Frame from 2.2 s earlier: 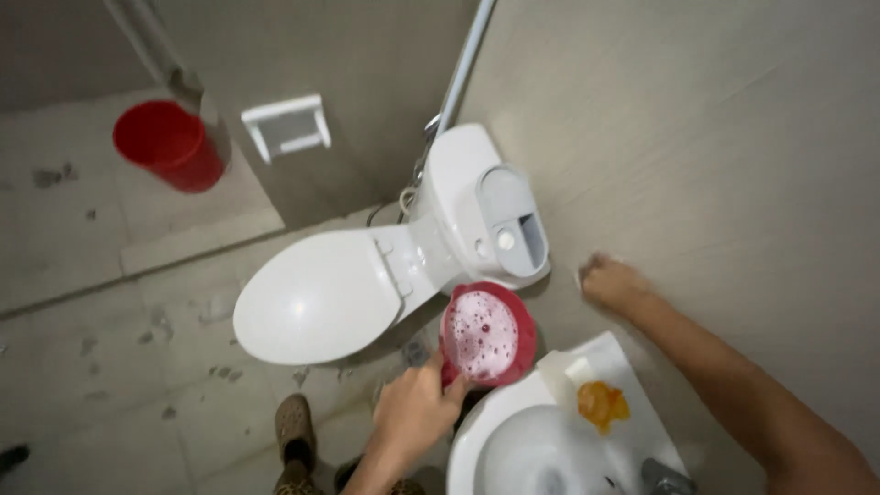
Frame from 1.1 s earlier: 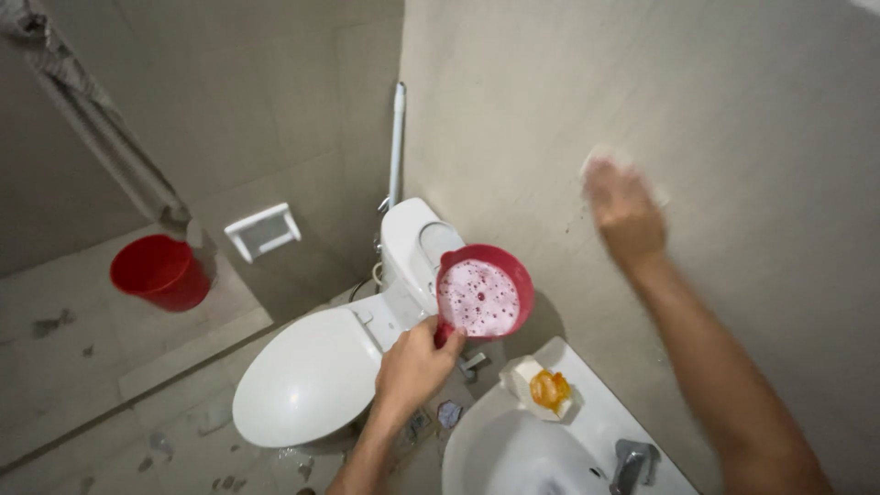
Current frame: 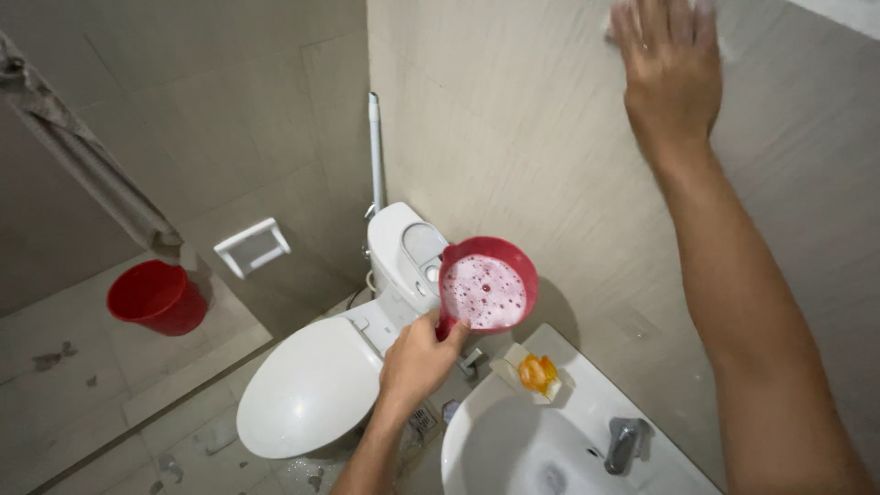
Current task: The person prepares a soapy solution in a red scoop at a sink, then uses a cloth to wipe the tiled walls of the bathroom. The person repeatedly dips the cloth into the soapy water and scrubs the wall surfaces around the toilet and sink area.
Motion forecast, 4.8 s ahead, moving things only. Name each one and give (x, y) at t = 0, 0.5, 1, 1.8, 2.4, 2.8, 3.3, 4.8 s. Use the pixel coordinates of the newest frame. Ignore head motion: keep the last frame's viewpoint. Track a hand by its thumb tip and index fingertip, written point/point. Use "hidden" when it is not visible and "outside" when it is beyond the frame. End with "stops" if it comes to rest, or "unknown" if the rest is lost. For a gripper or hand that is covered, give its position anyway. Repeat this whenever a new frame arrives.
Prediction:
red plastic scoop: (488, 285) (468, 278) (443, 269) (425, 251) (418, 227) (392, 221) (376, 222) (332, 217)
small cream cloth: (664, 28) (546, 166) (569, 30) (517, 55) (538, 153) (496, 227) (483, 160) (465, 245)
left hand: (464, 321)/(451, 329) (441, 312)/(429, 317) (408, 299)/(398, 300) (390, 275)/(384, 279) (391, 257)/(383, 262) (357, 250)/(352, 257) (340, 247)/(336, 255) (299, 249)/(294, 256)
right hand: (639, 46)/(625, 20) (534, 193)/(517, 174) (544, 63)/(537, 28) (511, 90)/(483, 58) (529, 182)/(508, 158) (483, 249)/(474, 229) (467, 186)/(457, 159) (464, 271)/(459, 257)

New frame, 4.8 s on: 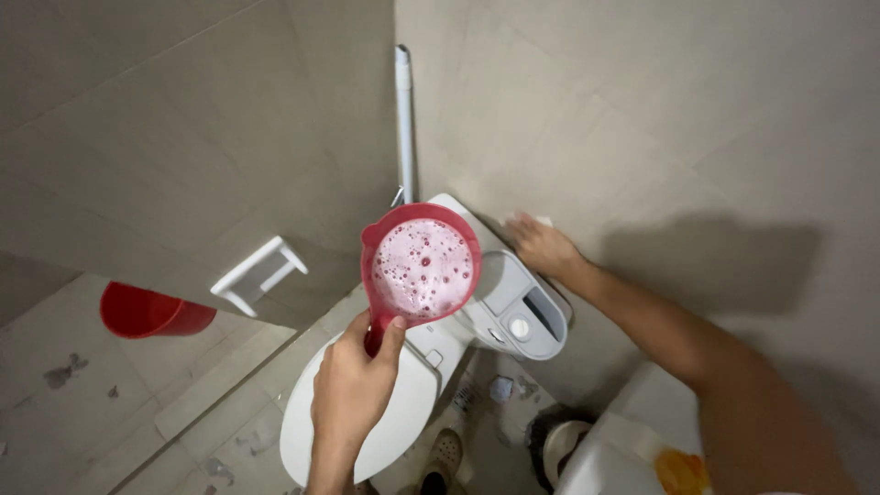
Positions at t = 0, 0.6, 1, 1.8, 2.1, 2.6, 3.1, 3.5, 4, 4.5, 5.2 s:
red plastic scoop: (421, 263) (409, 270) (399, 280) (420, 362) (400, 381) (319, 397) (337, 352) (433, 216) (469, 134) (413, 118) (405, 124)
small cream cloth: (532, 224) (519, 206) (508, 203) (427, 350) (412, 359) (339, 371) (345, 337) (538, 25) outside outside outside
left hand: (398, 320)/(382, 316) (391, 326)/(378, 326) (386, 334)/(374, 334) (415, 426)/(398, 419) (391, 446)/(378, 440) (297, 465)/(295, 442) (308, 412)/(305, 385) (396, 273)/(382, 266) (428, 184)/(412, 191) (373, 161)/(369, 173) (365, 170)/(359, 182)
right hand: (536, 255)/(526, 239) (514, 242)/(514, 234) (497, 223)/(494, 211) (449, 355)/(411, 341) (428, 363)/(406, 358) (355, 377)/(330, 367) (364, 337)/(339, 336) (546, 61)/(535, 26) outside outside outside

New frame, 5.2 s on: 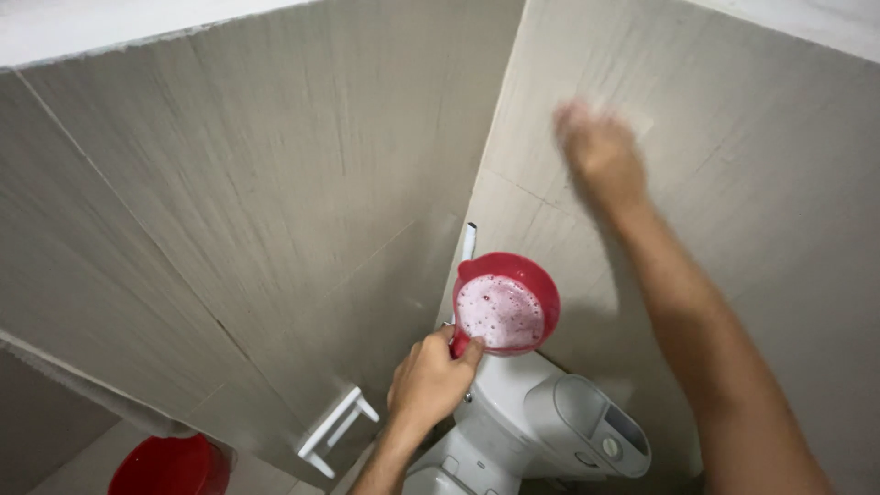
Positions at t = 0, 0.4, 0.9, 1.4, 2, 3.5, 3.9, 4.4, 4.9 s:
red plastic scoop: (506, 302) (501, 306) (500, 316) (491, 329) (482, 337) (473, 353) (455, 356) (451, 359) (445, 358)
small cream cloth: (605, 125) (533, 141) (599, 186) (565, 270) (550, 286) (467, 365) (539, 264) (523, 287) (522, 275)
left hand: (480, 341)/(464, 346) (479, 342)/(467, 354) (476, 352)/(467, 356) (472, 362)/(463, 364) (463, 373)/(454, 381) (458, 390)/(449, 396) (444, 391)/(440, 403) (440, 401)/(432, 401) (437, 400)/(426, 398)
right hand: (575, 134)/(562, 110) (512, 161)/(503, 134) (579, 211)/(555, 180) (547, 291)/(537, 274) (542, 310)/(527, 293) (480, 367)/(463, 370) (525, 286)/(508, 267) (521, 312)/(509, 302) (536, 306)/(519, 304)

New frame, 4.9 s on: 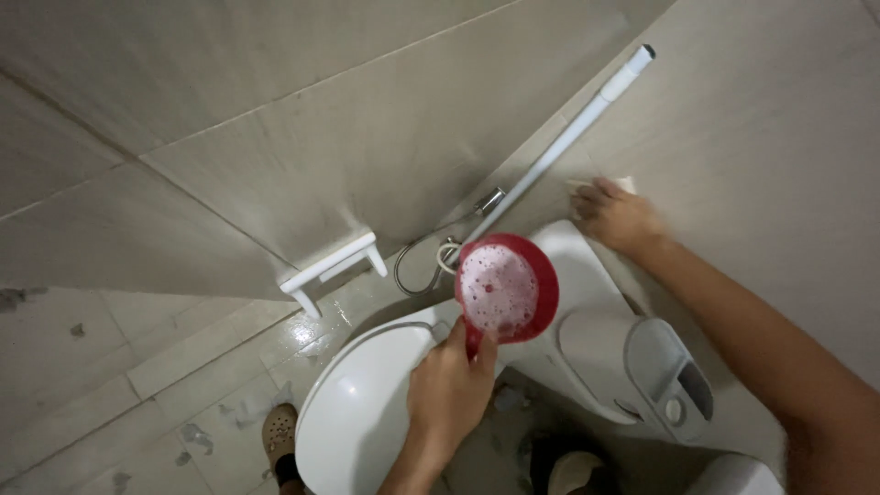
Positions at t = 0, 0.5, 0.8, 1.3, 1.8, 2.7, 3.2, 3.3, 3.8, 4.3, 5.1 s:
red plastic scoop: (506, 287) (489, 296) (492, 295) (474, 319) (506, 343) (545, 374) (604, 317) (606, 307) (564, 287) (568, 271) (597, 270)
small cream cloth: (602, 188) (597, 179) (612, 172) (662, 125) (542, 246) (541, 390) (597, 318) (597, 318) (606, 321) (574, 281) (634, 246)
left hand: (490, 336)/(472, 324) (479, 347)/(460, 333) (480, 350)/(456, 334) (466, 374)/(441, 357) (485, 394)/(469, 381) (523, 429)/(504, 408) (613, 401)/(572, 358) (615, 399)/(574, 360) (611, 309)/(621, 285) (560, 295)/(582, 273) (641, 272)/(651, 249)
right hand: (605, 230)/(582, 221) (609, 219)/(579, 196) (642, 210)/(591, 184) (669, 180)/(648, 151) (572, 255)/(546, 232) (549, 377)/(539, 361) (604, 348)/(562, 349) (599, 345)/(565, 338) (600, 319)/(592, 348) (614, 299)/(608, 319) (635, 288)/(630, 314)

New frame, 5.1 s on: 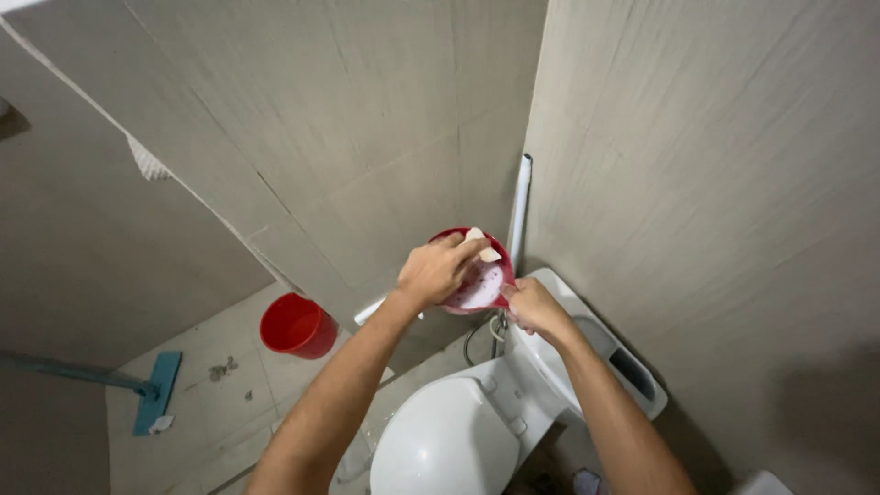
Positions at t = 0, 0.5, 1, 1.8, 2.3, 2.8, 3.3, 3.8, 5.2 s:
red plastic scoop: (470, 271) (469, 250) (476, 245) (489, 248) (492, 247) (493, 261) (499, 268) (499, 284) (498, 297)
small cream cloth: (480, 246) (437, 42) (489, 24) (481, 96) outside (449, 169) (517, 157) (506, 139) (465, 200)
left hand: (473, 258)/(481, 243) (443, 66)/(464, 32) (480, 68)/(530, 43) (484, 124)/(518, 93) (530, 8)/outside (452, 191)/(481, 169) (504, 180)/(542, 160) (507, 164)/(537, 132) (451, 234)/(478, 203)
right hand: (504, 285)/(504, 307) (504, 272)/(501, 292) (508, 272)/(505, 294) (518, 273)/(513, 289) (520, 275)/(515, 287) (520, 288)/(516, 298) (517, 301)/(513, 312) (514, 315)/(512, 323) (513, 328)/(513, 335)

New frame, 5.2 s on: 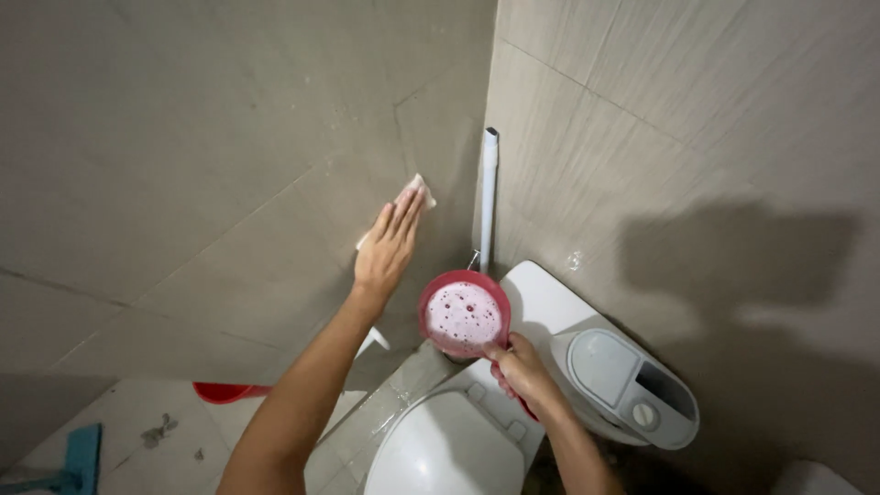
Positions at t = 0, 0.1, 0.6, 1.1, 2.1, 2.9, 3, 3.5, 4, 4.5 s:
red plastic scoop: (465, 312) (466, 313) (475, 304) (476, 301) (485, 311) (429, 382) (426, 384) (387, 408) (393, 387) (413, 375)
small cream cloth: (403, 206) (409, 202) (413, 275) (445, 202) (411, 253) (442, 375) (444, 375) (185, 238) outside outside
left hand: (396, 250)/(419, 209) (415, 224)/(428, 184) (416, 298)/(425, 278) (446, 230)/(461, 206) (425, 278)/(421, 277) (433, 396)/(448, 382) (423, 391)/(448, 362) (200, 308)/(213, 257) (179, 33)/outside (45, 170)/(97, 77)
right hand: (488, 344)/(490, 350) (488, 346)/(488, 352) (497, 347)/(496, 353) (497, 350)/(497, 352) (509, 360)/(508, 362) (467, 412)/(471, 415) (465, 414)/(471, 418) (443, 436)/(454, 438) (449, 421)/(460, 420) (459, 407)/(468, 412)

